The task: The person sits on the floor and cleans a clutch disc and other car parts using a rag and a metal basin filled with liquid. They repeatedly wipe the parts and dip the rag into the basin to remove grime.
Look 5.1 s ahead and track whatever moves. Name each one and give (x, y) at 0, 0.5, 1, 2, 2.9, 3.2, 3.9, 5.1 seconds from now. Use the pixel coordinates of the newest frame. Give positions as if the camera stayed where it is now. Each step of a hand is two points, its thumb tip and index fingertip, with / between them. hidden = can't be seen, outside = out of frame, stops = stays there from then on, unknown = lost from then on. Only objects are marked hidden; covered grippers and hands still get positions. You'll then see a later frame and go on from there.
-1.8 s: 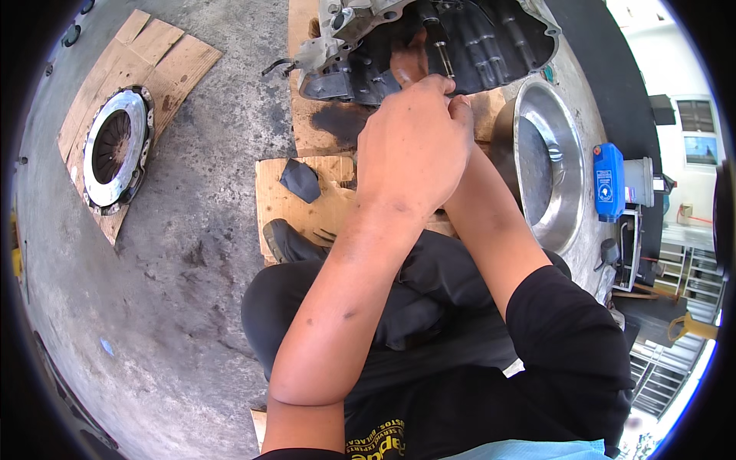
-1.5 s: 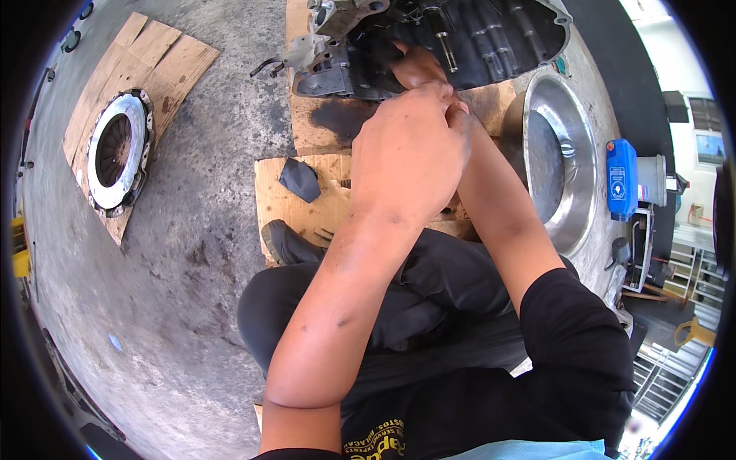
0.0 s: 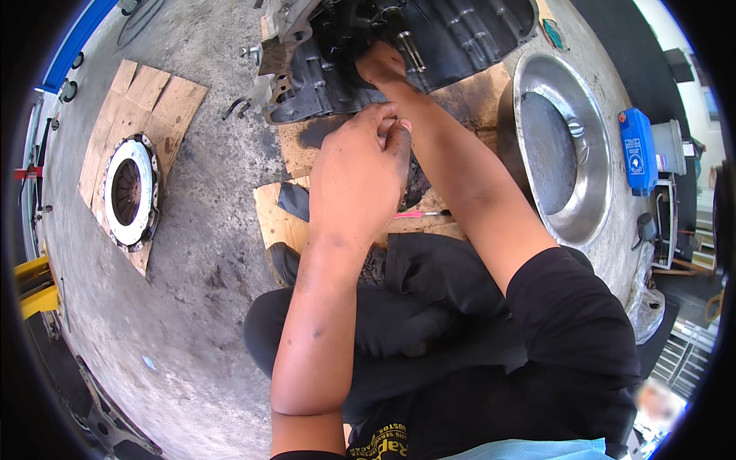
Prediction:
dark grimy sponge-like rag: (362, 46) (381, 72) (346, 62) (386, 57) hidden hidden (336, 56) (459, 112)
left hand: (403, 128)/(388, 113) (421, 129)/(402, 111) (417, 134)/(399, 117) (416, 140)/(395, 115) (417, 148)/(400, 131) (419, 152)/(402, 130) (418, 144)/(400, 124) (347, 96)/(329, 76)
right hand: (358, 48)/(364, 42) (393, 77)/(384, 60) (359, 53)/(358, 41) (393, 62)/(386, 46) (394, 51)/(390, 37) (357, 54)/(358, 37) (348, 51)/(346, 41) (473, 119)/(464, 86)

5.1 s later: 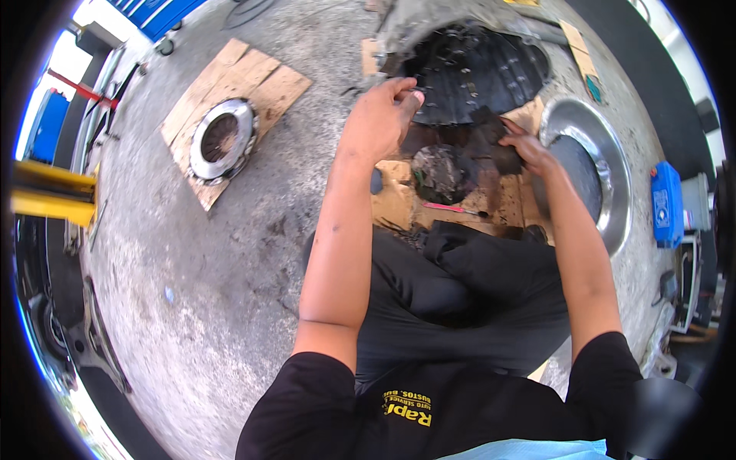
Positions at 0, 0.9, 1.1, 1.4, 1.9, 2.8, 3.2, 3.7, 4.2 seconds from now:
round metal clutch pressure plate: (222, 140) (213, 144) (214, 142) (217, 144) (236, 148) (370, 171) (429, 152) (458, 142) (466, 147)
dark grimy sponge-like rag: (492, 138) (583, 139) (605, 152) (628, 171) (620, 174) (623, 224) (617, 226) (619, 232) (633, 235)
left hand: (419, 98)/(408, 88) (223, 174)/(218, 154) (227, 178)/(220, 153) (229, 176)/(220, 152) (223, 175)/(220, 152) (316, 176)/(334, 154) (375, 144)/(386, 122) (423, 121)/(420, 117) (470, 122)/(442, 100)
right hand: (502, 142)/(498, 119) (599, 146)/(588, 124) (620, 162)/(613, 141) (643, 183)/(635, 165) (631, 167)/(623, 145) (635, 216)/(630, 200) (628, 219)/(624, 204) (627, 225)/(631, 208) (646, 231)/(642, 220)

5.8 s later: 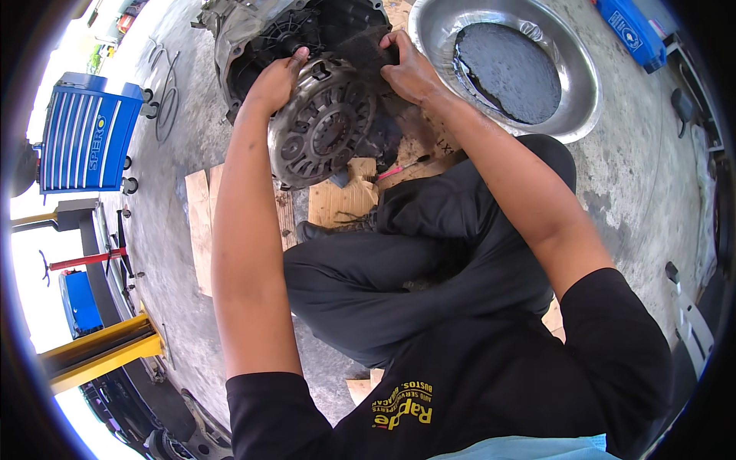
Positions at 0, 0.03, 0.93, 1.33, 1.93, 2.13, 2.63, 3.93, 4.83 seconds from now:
round metal clutch pressure plate: (323, 124) (324, 123) (314, 109) (310, 118) (328, 114) (328, 111) (332, 115) (334, 112) (340, 117)
dark grimy sponge-like rag: (366, 55) (368, 56) (338, 99) (331, 73) (372, 29) outside (649, 183) (471, 78) (471, 78)
left hand: (309, 49)/(302, 70) (308, 47)/(301, 70) (309, 35)/(299, 54) (312, 34)/(303, 50) (331, 36)/(317, 52) (335, 50)/(319, 55) (334, 54)/(322, 58) (345, 60)/(328, 60) (343, 56)/(315, 48)
right hand: (385, 68)/(388, 43) (385, 69)/(388, 45) (348, 88)/(361, 75) (338, 75)/(353, 64) (384, 34)/(400, 22) outside (660, 181)/(655, 176) (574, 67)/(569, 62) (603, 224)/(630, 216)

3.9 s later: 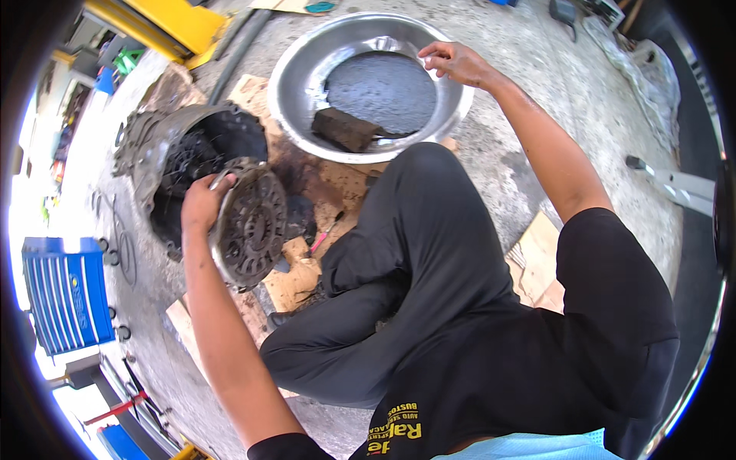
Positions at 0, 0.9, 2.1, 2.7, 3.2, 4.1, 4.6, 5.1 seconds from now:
round metal clutch pressure plate: (247, 222) (254, 223) (254, 208) (240, 220) (245, 223) (246, 205) (239, 242) (260, 257)
left hand: (233, 177)/(223, 180) (229, 174)/(209, 175) (234, 177)/(219, 184) (215, 191)/(207, 191) (221, 204)/(212, 201) (234, 179)/(225, 184) (252, 171)/(242, 175) (274, 196)/(260, 199)
right hand: (426, 61)/(422, 57) (542, 172)/(566, 147) (565, 174)/(584, 144) (558, 184)/(576, 150) (558, 186)/(576, 152) (473, 62)/(486, 69) (253, 97)/(280, 95) (257, 168)/(275, 193)

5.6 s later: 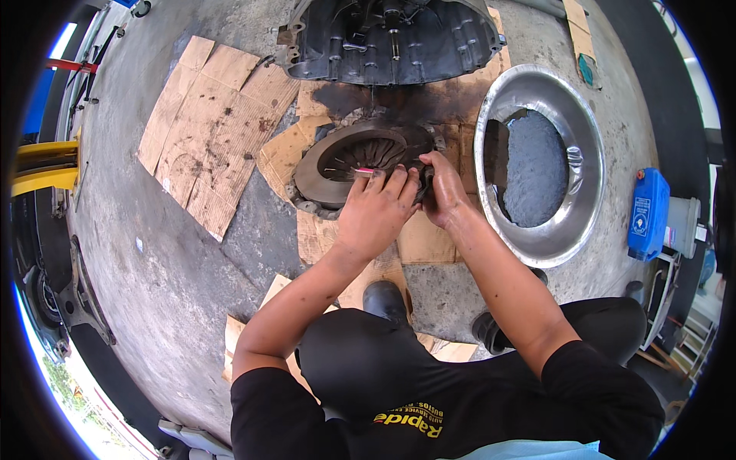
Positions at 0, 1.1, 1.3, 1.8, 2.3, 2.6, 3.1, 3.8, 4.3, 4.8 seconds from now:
round metal clutch pressure plate: (361, 164) (372, 180) (361, 160) (383, 146) (419, 151) (414, 150) (403, 159) (430, 156) stops
dark grimy sponge-like rag: (496, 153) (496, 153) (496, 153) (496, 153) (496, 153) (496, 153) (482, 149) (524, 134) (527, 132) (540, 150)
left hand: (414, 207)/(412, 171) (318, 201)/(324, 201) (311, 158)/(313, 159) (365, 145)/(322, 115) (424, 153)/(376, 103) (412, 139)/(359, 99) (391, 173)/(346, 118) (436, 143)/(389, 105) (433, 142)/(373, 98) (428, 144)/(410, 126)
right hand: (421, 155)/(408, 161) (431, 177)/(415, 186) (424, 166)/(399, 175) (408, 211)/(397, 240) (513, 150)/(520, 162) (500, 147)/(522, 129) (477, 161)/(480, 132) (530, 121)/(530, 126) (513, 154)/(532, 126) (535, 151)/(551, 144)

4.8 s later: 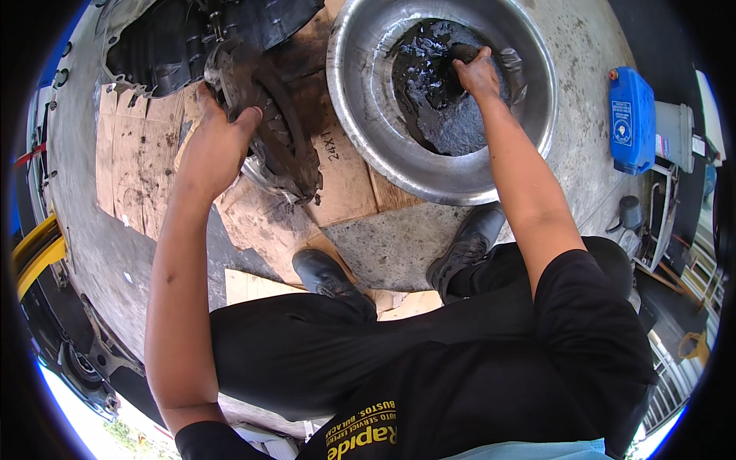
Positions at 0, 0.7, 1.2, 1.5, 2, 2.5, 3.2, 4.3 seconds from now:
dark grimy sponge-like rag: (461, 61) (443, 71) (431, 54) (437, 72) (440, 50) (451, 59) (269, 72) (313, 154)
left hand: (252, 116)/(243, 101) (240, 122)/(240, 114) (238, 128)/(247, 115) (234, 121)/(238, 110) (234, 129)/(237, 114) (228, 131)/(237, 117) (241, 117)/(243, 102) (241, 132)/(244, 120)
right hand: (456, 64)/(478, 51) (444, 53)/(449, 56) (437, 53)/(436, 42) (437, 62)/(443, 61) (423, 59)/(436, 45) (444, 49)/(448, 59) (268, 89)/(269, 63) (306, 148)/(298, 144)

